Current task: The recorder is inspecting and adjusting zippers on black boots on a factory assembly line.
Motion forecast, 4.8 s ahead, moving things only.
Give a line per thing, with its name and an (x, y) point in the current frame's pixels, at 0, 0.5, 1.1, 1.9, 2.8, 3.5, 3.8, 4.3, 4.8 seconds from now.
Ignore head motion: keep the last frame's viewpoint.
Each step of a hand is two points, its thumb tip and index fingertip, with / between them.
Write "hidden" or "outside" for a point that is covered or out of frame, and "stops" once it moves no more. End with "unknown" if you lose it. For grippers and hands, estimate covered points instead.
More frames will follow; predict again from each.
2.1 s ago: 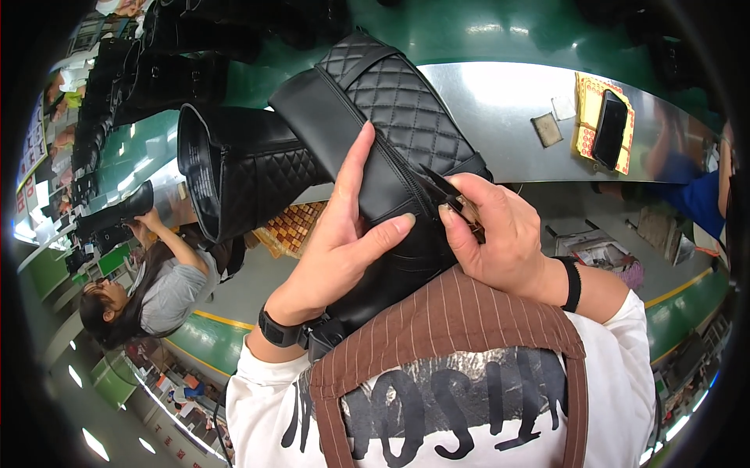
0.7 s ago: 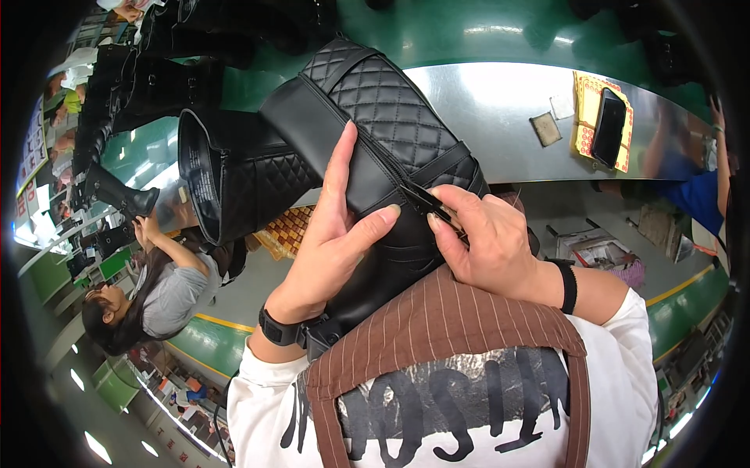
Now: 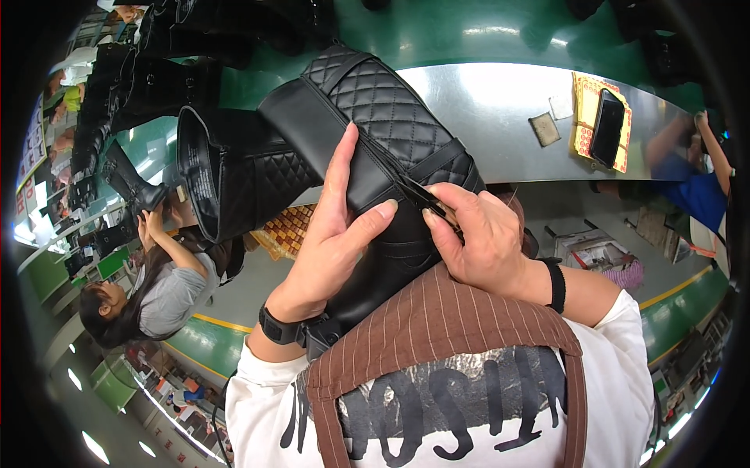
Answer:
thread snips: (430, 201) (439, 210) (439, 203) (444, 205) (435, 209) (435, 217) stops
left hand: (392, 212)/(360, 129) (383, 195)/(368, 134) (388, 180)/(394, 131) (386, 182)/(398, 170) (376, 189)/(384, 169) (374, 190)/(386, 168) (378, 191)/(386, 170) (372, 198)/(383, 174) (368, 193)/(377, 168)
right hand: (431, 215)/(435, 184) (434, 221)/(436, 195) (438, 215)/(441, 190) (446, 220)/(447, 191) (434, 223)/(437, 194) (435, 229)/(437, 202) (436, 226)/(438, 200) (432, 233)/(433, 207) (435, 230)/(439, 200)

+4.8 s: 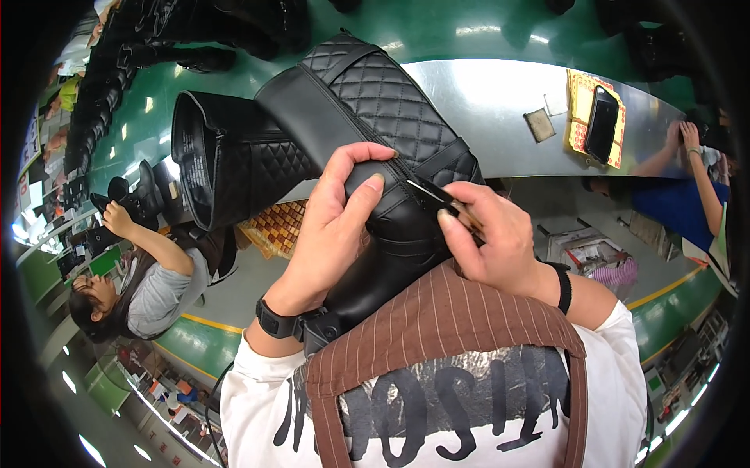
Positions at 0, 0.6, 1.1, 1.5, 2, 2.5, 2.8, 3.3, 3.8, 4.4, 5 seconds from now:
black quilted tall boot: (389, 175) (383, 172) (388, 160) (392, 156) (384, 151) (402, 145) (401, 152) (413, 170) (415, 182) (420, 205) (423, 217)
thread snips: (448, 204) (448, 194) (448, 197) (461, 188) (458, 148) (467, 149) (462, 147) (463, 146) (463, 153) (479, 194) (460, 200)
left hand: (379, 179)/(386, 155) (405, 227)/(345, 119) (411, 238)/(367, 154) (432, 236)/(416, 170) (427, 235)/(420, 176) (415, 176)/(430, 160) (391, 166)/(359, 128) (398, 137)/(410, 125) (400, 148)/(396, 142) (411, 179)/(401, 171) (420, 207)/(412, 180)
right hand: (444, 216)/(449, 186) (428, 215)/(453, 198) (433, 213)/(449, 222) (444, 209)/(447, 219) (443, 170)/(435, 182) (453, 170)/(453, 189) (451, 175)/(451, 189) (450, 173)/(454, 191) (451, 171)/(452, 191) (464, 215)/(479, 230) (465, 214)/(473, 208)

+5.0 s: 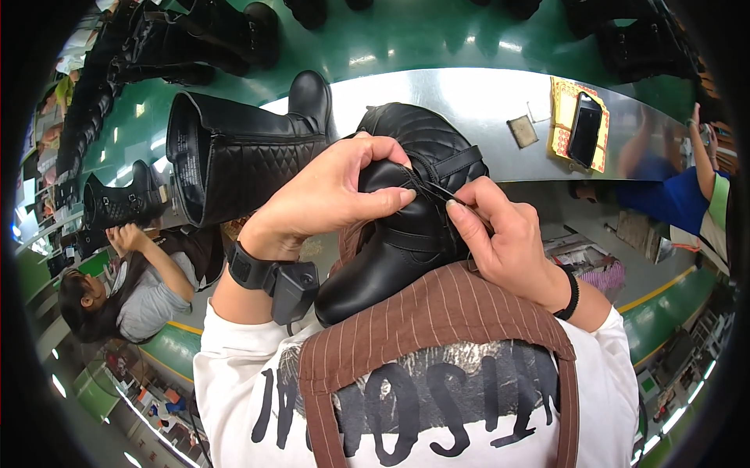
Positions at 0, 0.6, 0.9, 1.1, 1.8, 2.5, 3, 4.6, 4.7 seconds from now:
thread snips: (448, 197) (448, 192) (449, 194) (463, 191) (431, 217) (426, 218) (428, 218) (421, 208) (425, 204)
left hand: (410, 204)/(402, 179) (401, 201)/(399, 176) (407, 201)/(404, 176) (401, 205)/(400, 176) (392, 229)/(392, 196) (396, 230)/(390, 200) (398, 229)/(390, 201) (391, 222)/(389, 188) (394, 225)/(394, 189)
right hand: (452, 210)/(459, 204) (447, 203)/(453, 199) (454, 206)/(458, 203) (458, 209)/(465, 192) (435, 229)/(444, 214) (421, 233)/(434, 216) (418, 233)/(435, 212) (423, 224)/(436, 209) (421, 220)/(434, 205)

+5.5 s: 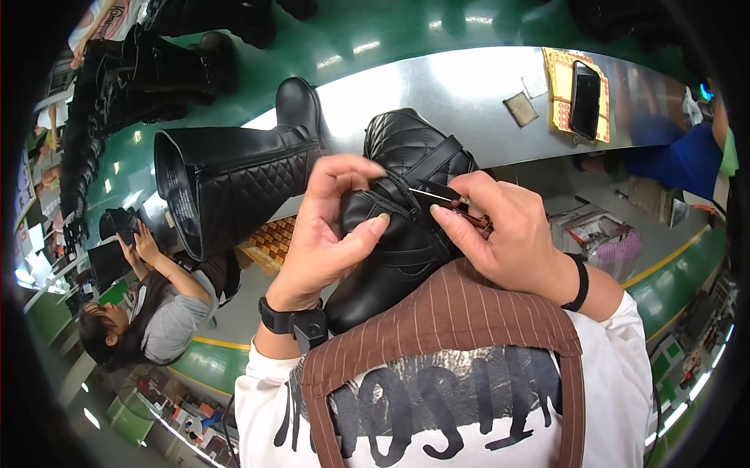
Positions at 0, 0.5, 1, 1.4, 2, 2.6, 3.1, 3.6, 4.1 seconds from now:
black quilted tall boot: (404, 211) (405, 206) (404, 205) (406, 209) (409, 221) (402, 231) (435, 218) (411, 193) (384, 158)
thread snips: (451, 202) (444, 200) (449, 200) (448, 203) (451, 212) (440, 214) (621, 83) (618, 94) (618, 94)
left hand: (383, 222)/(370, 165) (384, 228)/(373, 174) (386, 227)/(373, 175) (390, 231)/(377, 180) (395, 244)/(383, 196) (384, 261)/(373, 218) (398, 244)/(391, 168) (418, 241)/(371, 102) (413, 280)/(368, 200)
right hand: (440, 214)/(456, 196) (436, 213)/(450, 197) (439, 212)/(454, 194) (439, 216)/(453, 200) (448, 226)/(462, 216) (432, 227)/(444, 206) (616, 89)/(623, 83) (444, 211)/(461, 177) (448, 211)/(469, 198)

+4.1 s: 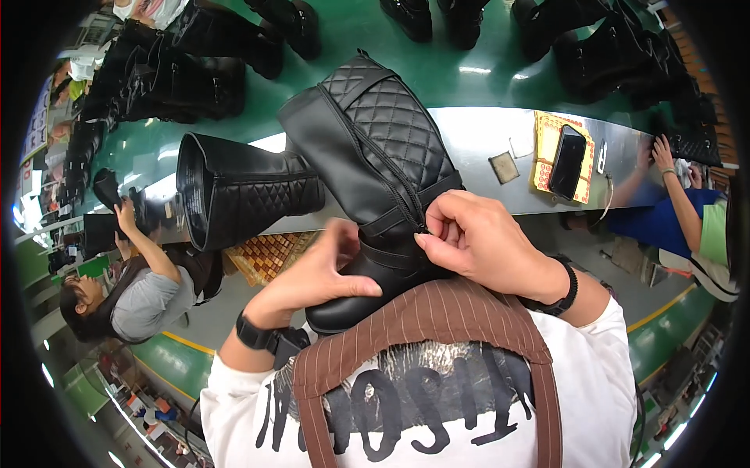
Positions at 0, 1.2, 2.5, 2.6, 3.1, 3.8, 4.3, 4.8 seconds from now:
black quilted tall boot: (381, 193) (396, 131) (471, 119) (453, 101) (435, 82) (435, 90) (444, 151) (566, 107)
black quilted tall boot: (252, 187) (252, 187) (270, 178) (257, 161) (219, 157) (217, 176) (330, 172) (432, 104)
left hand: (388, 293)/(361, 226) (352, 232)/(347, 163) (326, 197)/(316, 192) (323, 194)/(312, 179) (291, 171)/(299, 144) (310, 183)/(309, 148) (354, 180)/(308, 136) (302, 150)/(345, 135)
right hand: (424, 241)/(442, 233) (456, 145)/(490, 138) (436, 173)/(445, 147) (428, 162)/(433, 148) (406, 140)/(391, 117) (414, 165)/(403, 128) (438, 89)/(406, 86) (459, 119)/(417, 123)

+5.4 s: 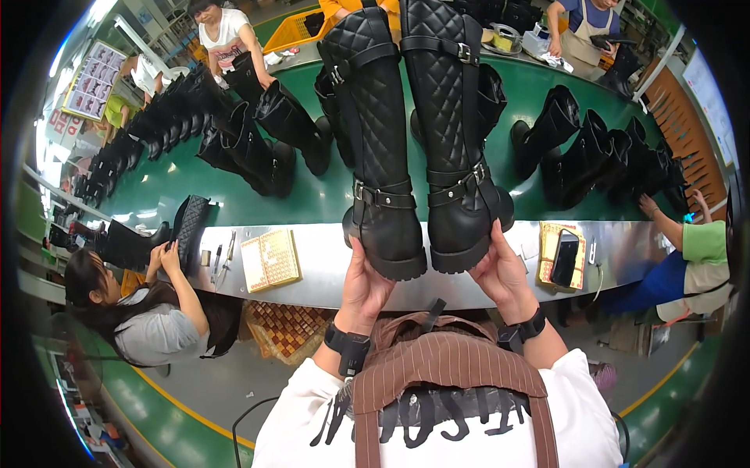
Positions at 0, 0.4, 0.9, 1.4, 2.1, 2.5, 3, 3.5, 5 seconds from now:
black quilted tall boot: (451, 140) (455, 144) (458, 161) (392, 222) (451, 188) outside (440, 56) (453, 45) (407, 56)
black quilted tall boot: (377, 152) (376, 149) (372, 162) (326, 170) (431, 160) outside (425, 64) (421, 58) (378, 53)
black buckled boot: (295, 126) (295, 126) (295, 126) (295, 126) (295, 126) (295, 126) (295, 126) (284, 125) (343, 244)
black buckled boot: (333, 117) (333, 117) (333, 117) (333, 117) (333, 117) (333, 117) (333, 117) (334, 109) (462, 226)
left hand: (349, 236)/(380, 219) (355, 241)/(381, 222) (359, 254)/(384, 233) (386, 234)/(406, 234) (360, 218)/(392, 217) (348, 203)/(364, 203) (321, 202)/(323, 201) (331, 139)/(299, 130) (343, 309)/(345, 303)
right hand: (495, 218)/(471, 215) (492, 226)/(463, 221) (490, 241)/(465, 230) (515, 242)/(563, 108) (503, 120)/(490, 58) outside (443, 30)/(442, 16) (468, 24)/(463, 10) (484, 226)/(495, 221)

